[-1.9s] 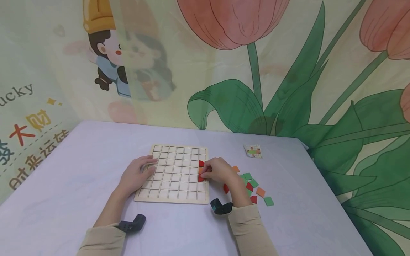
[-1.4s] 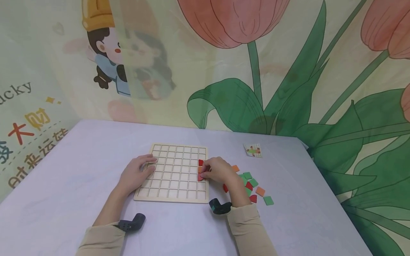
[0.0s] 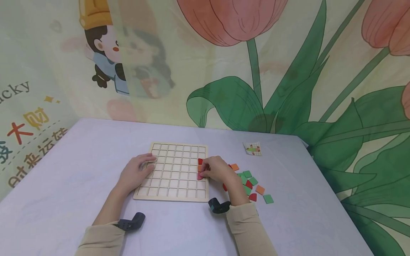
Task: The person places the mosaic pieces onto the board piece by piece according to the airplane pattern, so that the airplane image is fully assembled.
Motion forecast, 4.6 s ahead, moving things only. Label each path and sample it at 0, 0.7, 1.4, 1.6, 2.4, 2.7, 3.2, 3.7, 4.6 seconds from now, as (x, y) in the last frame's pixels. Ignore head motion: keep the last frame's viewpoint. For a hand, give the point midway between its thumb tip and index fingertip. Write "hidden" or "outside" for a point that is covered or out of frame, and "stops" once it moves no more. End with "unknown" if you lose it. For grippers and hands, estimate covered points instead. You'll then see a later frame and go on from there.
orange square tile: (235, 167) (235, 167) (235, 167) (235, 167) (233, 166) (233, 166) (233, 165) (233, 164) (206, 160)
right hand: (200, 176) (204, 167) (202, 170) (212, 163) (225, 166) (230, 167) (230, 166) (230, 164) (203, 159)

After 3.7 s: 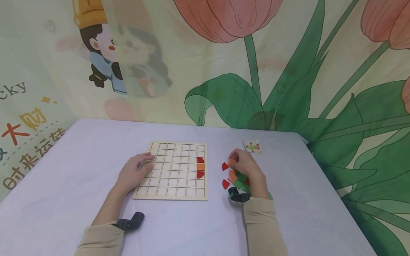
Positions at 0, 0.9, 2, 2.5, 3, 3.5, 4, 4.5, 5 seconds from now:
orange square tile: (232, 162) (205, 158) (192, 167) (191, 171) (191, 174) stops
right hand: (229, 162) (202, 158) (190, 166) (189, 170) (190, 173) (190, 173) (189, 175) (189, 176) (192, 173)

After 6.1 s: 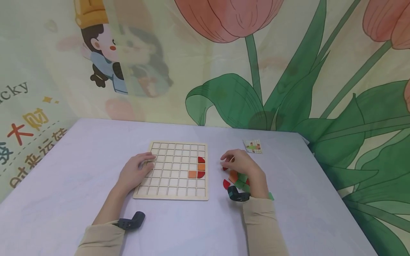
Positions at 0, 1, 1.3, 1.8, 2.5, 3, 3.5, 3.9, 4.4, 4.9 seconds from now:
orange square tile: (234, 178) (233, 177) (233, 176) (233, 174) (233, 172) (232, 168) (226, 159) (215, 156) (200, 158) (193, 163)
right hand: (220, 164) (229, 174) (229, 174) (230, 172) (229, 174) (229, 168) (224, 158) (214, 155) (199, 157) (193, 162)

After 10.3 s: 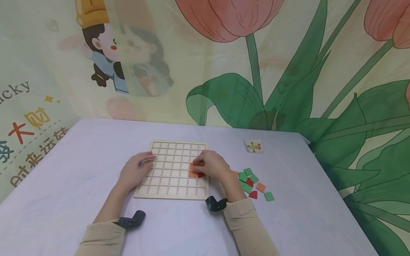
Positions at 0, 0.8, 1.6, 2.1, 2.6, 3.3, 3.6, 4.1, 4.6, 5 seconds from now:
green square tile: (248, 171) (248, 171) (248, 171) (248, 171) (248, 171) (248, 171) (247, 170) (246, 168) (239, 165) (235, 163)
right hand: (191, 167) (191, 168) (219, 155) (230, 164) (239, 161) (243, 168) (243, 168) (243, 167) (237, 165) (233, 164)

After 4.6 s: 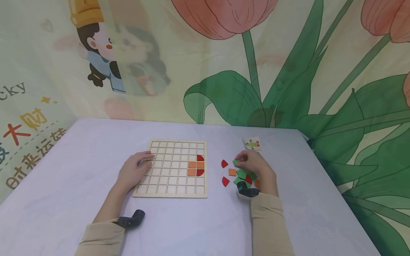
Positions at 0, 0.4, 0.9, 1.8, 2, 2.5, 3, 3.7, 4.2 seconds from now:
green square tile: (237, 163) (234, 161) (230, 157) (204, 152) (195, 153) (185, 161) (183, 164) stops
right hand: (235, 163) (232, 163) (230, 157) (204, 152) (195, 153) (185, 160) (182, 163) stops

